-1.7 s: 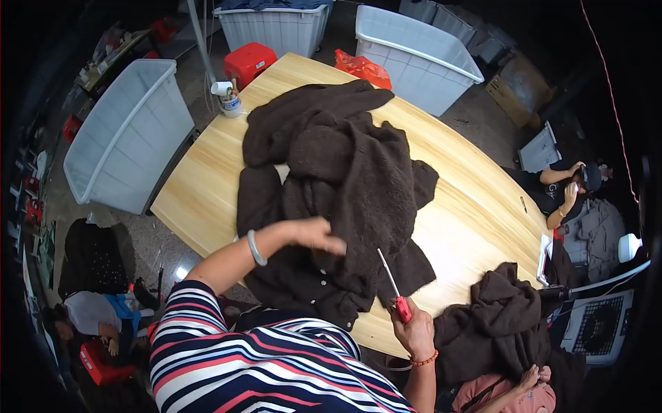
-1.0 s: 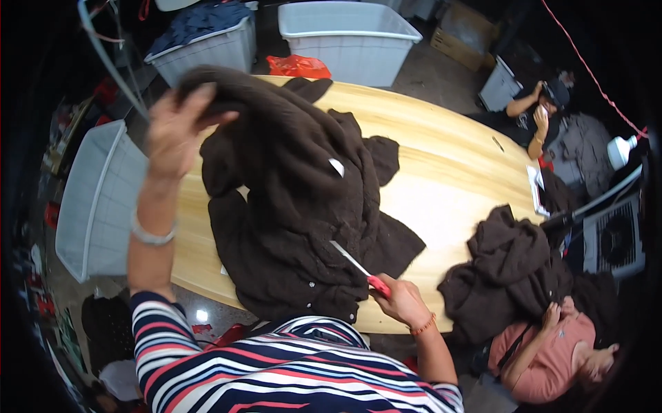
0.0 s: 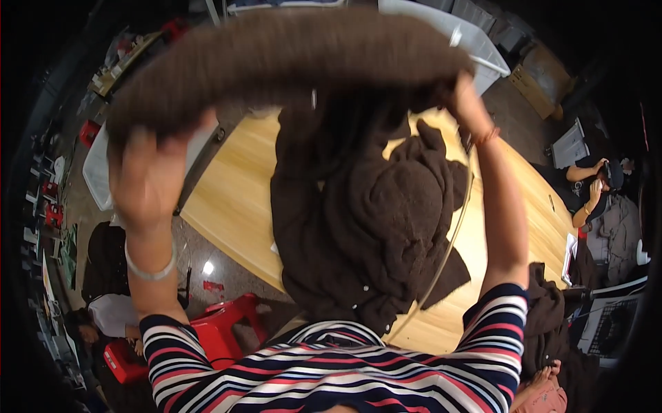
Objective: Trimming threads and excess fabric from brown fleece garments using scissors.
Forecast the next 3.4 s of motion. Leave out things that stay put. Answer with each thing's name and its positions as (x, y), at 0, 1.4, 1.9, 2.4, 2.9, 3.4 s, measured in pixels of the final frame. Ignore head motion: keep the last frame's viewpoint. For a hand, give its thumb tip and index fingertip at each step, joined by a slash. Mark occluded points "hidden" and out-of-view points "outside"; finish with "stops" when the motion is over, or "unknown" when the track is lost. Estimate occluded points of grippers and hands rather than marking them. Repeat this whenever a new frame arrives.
red-handled tool with long metal tip: hidden (447, 292) (441, 305) (445, 294) (452, 279) (415, 245)
brown fleece garment with white label: (305, 67) (330, 109) stops
brown fleece buttoned cardigan: (395, 206) (397, 232) (400, 230) (390, 231) (374, 237) (373, 259)
left hand: (151, 135)/(157, 90) (345, 308)/(337, 301) (371, 258)/(365, 250) (405, 274)/(401, 264) (401, 260)/(402, 243) (400, 287)/(400, 269)
right hand: (427, 83)/(433, 72) (443, 303)/(446, 286) (439, 316)/(439, 296) (443, 310)/(441, 295) (451, 291)/(449, 284) (412, 259)/(405, 245)

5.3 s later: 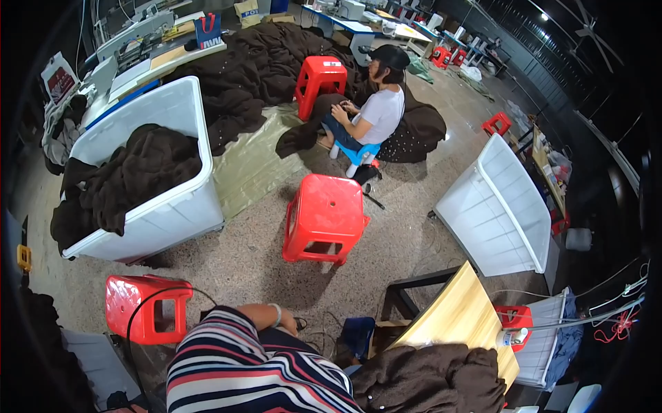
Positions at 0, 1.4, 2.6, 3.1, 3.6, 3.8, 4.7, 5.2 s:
left hand: (299, 337)/(295, 334) (243, 266)/(239, 266) (290, 302)/(286, 300) (285, 300)/(281, 298) (289, 299)/(285, 298) (298, 301)/(294, 299) (287, 301)/(283, 300) (283, 302)/(278, 301)

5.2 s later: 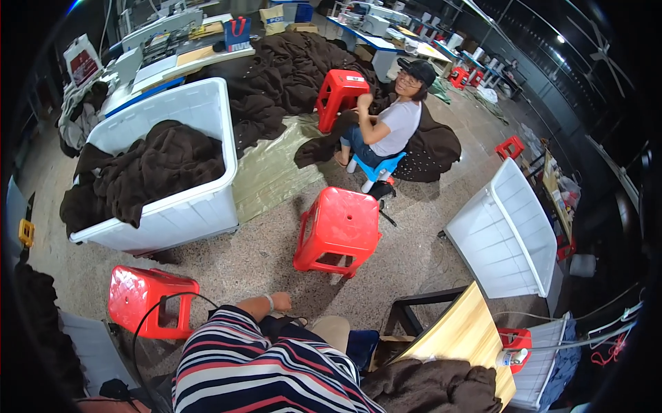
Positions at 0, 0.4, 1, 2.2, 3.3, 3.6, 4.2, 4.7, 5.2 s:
brown fleece buttoned cardigan: (412, 392) (412, 392) (412, 392) (412, 392) (412, 392) (412, 392) (412, 392) outside outside
left hand: (289, 309)/(285, 308) (279, 309)/(276, 307) (286, 310)/(282, 309) (292, 311)/(288, 308) (297, 313)/(292, 309) (298, 311)/(294, 307) (364, 395)/(370, 395) outside (343, 409)/outside
right hand: (411, 406)/(424, 403) (404, 406)/(417, 404) (415, 399)/(427, 399) outside outside outside outside outside outside

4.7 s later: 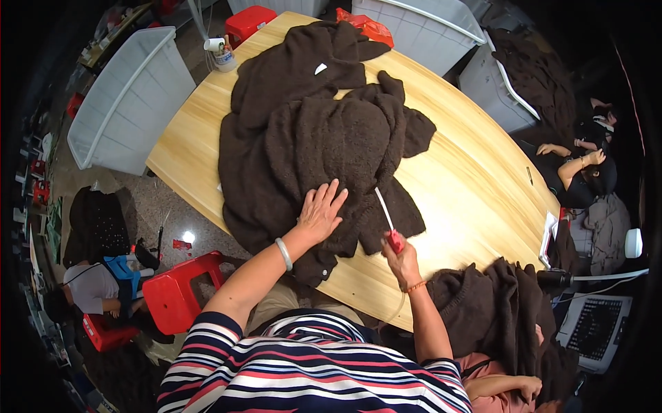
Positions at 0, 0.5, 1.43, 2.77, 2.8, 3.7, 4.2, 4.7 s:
red-handled tool with long metal tip: (393, 236) (374, 279) (373, 272) (386, 253) (387, 251) (385, 205) (382, 202) (372, 204)
brown fleece buttoned cardigan: (336, 155) (333, 157) (340, 146) (328, 143) (329, 144) (332, 139) stops
left hand: (339, 219)/(345, 192) (323, 257)/(339, 232) (315, 229)/(324, 204) (355, 170)/(370, 151) (356, 171)/(371, 152) (349, 173)/(355, 157) (345, 149)/(342, 143) (341, 150)/(339, 147)
right hand: (382, 242)/(385, 237) (366, 284)/(372, 280) (365, 278)/(372, 276) (379, 261)/(385, 254) (381, 259)/(386, 252) (382, 217)/(390, 214) (378, 212)/(386, 208) (369, 217)/(376, 215)

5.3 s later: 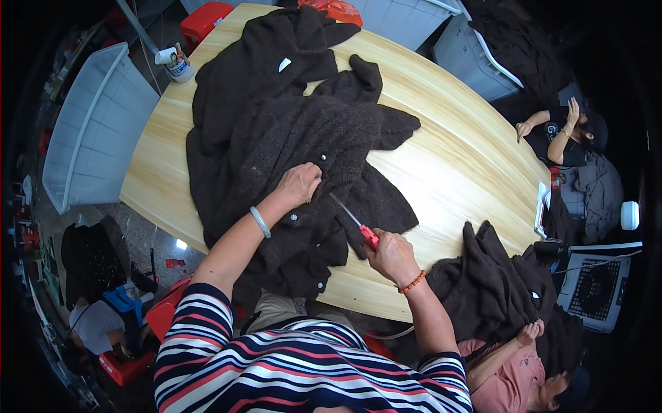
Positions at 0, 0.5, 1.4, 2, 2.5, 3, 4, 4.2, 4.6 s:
red-handled tool with long metal tip: (366, 231) (356, 247) (344, 273) (349, 280) (354, 282) (319, 279) (474, 291) (494, 290) (407, 254)
brown fleece buttoned cardigan: (310, 148) (308, 151) (302, 157) (301, 162) (300, 175) (307, 169) (491, 276) (483, 256) (483, 256)
brown fleece buttoned cardigan: (209, 181) (209, 181) (209, 181) (209, 181) (209, 181) (209, 181) (209, 181) (209, 181) (304, 180)
left hand: (319, 179)/(317, 175) (304, 211)/(303, 205) (279, 219)/(281, 213) (278, 233)/(278, 221) (259, 235)/(246, 228) (280, 241)/(274, 222) (486, 336)/(505, 324) (401, 283)/(414, 269) (309, 177)/(291, 155)
right hand: (365, 245)/(371, 238) (359, 258)/(366, 254) (350, 282)/(356, 274) (352, 290)/(356, 282) (353, 292)/(356, 285) (331, 286)/(332, 278) (499, 292)/(499, 288) (484, 289)/(486, 287) (402, 264)/(406, 246)

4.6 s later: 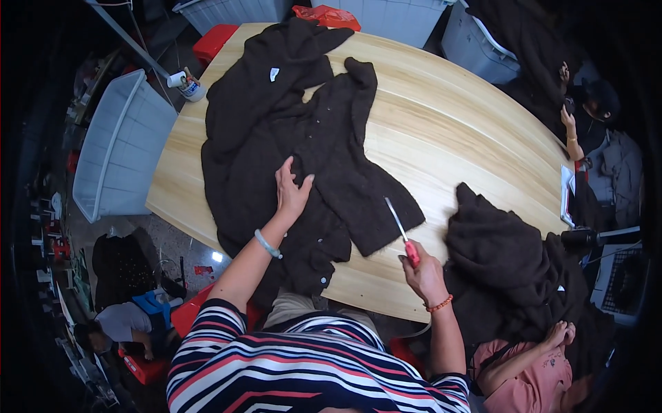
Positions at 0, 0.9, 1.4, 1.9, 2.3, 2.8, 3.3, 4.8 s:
red-handled tool with long metal tip: (410, 248) (361, 247) (362, 224) (357, 226) (360, 225) (360, 222) (362, 211) (361, 188)
brown fleece buttoned cardigan: (305, 181) (296, 174) (300, 176) (298, 177) (298, 176) (298, 173) (300, 172) (299, 166)
left hand: (308, 177)/(289, 158) (319, 216)/(325, 190) (328, 222)/(338, 205) (328, 222)/(337, 207) (329, 221)/(336, 206) (330, 202)/(334, 188) (330, 202)/(335, 189) (343, 191)/(345, 176)
right hand: (404, 258)/(408, 240) (364, 260)/(364, 242) (364, 239)/(372, 235) (360, 239)/(368, 234) (362, 237)/(369, 231) (364, 232)/(371, 227) (363, 223)/(371, 219) (363, 199)/(373, 197)

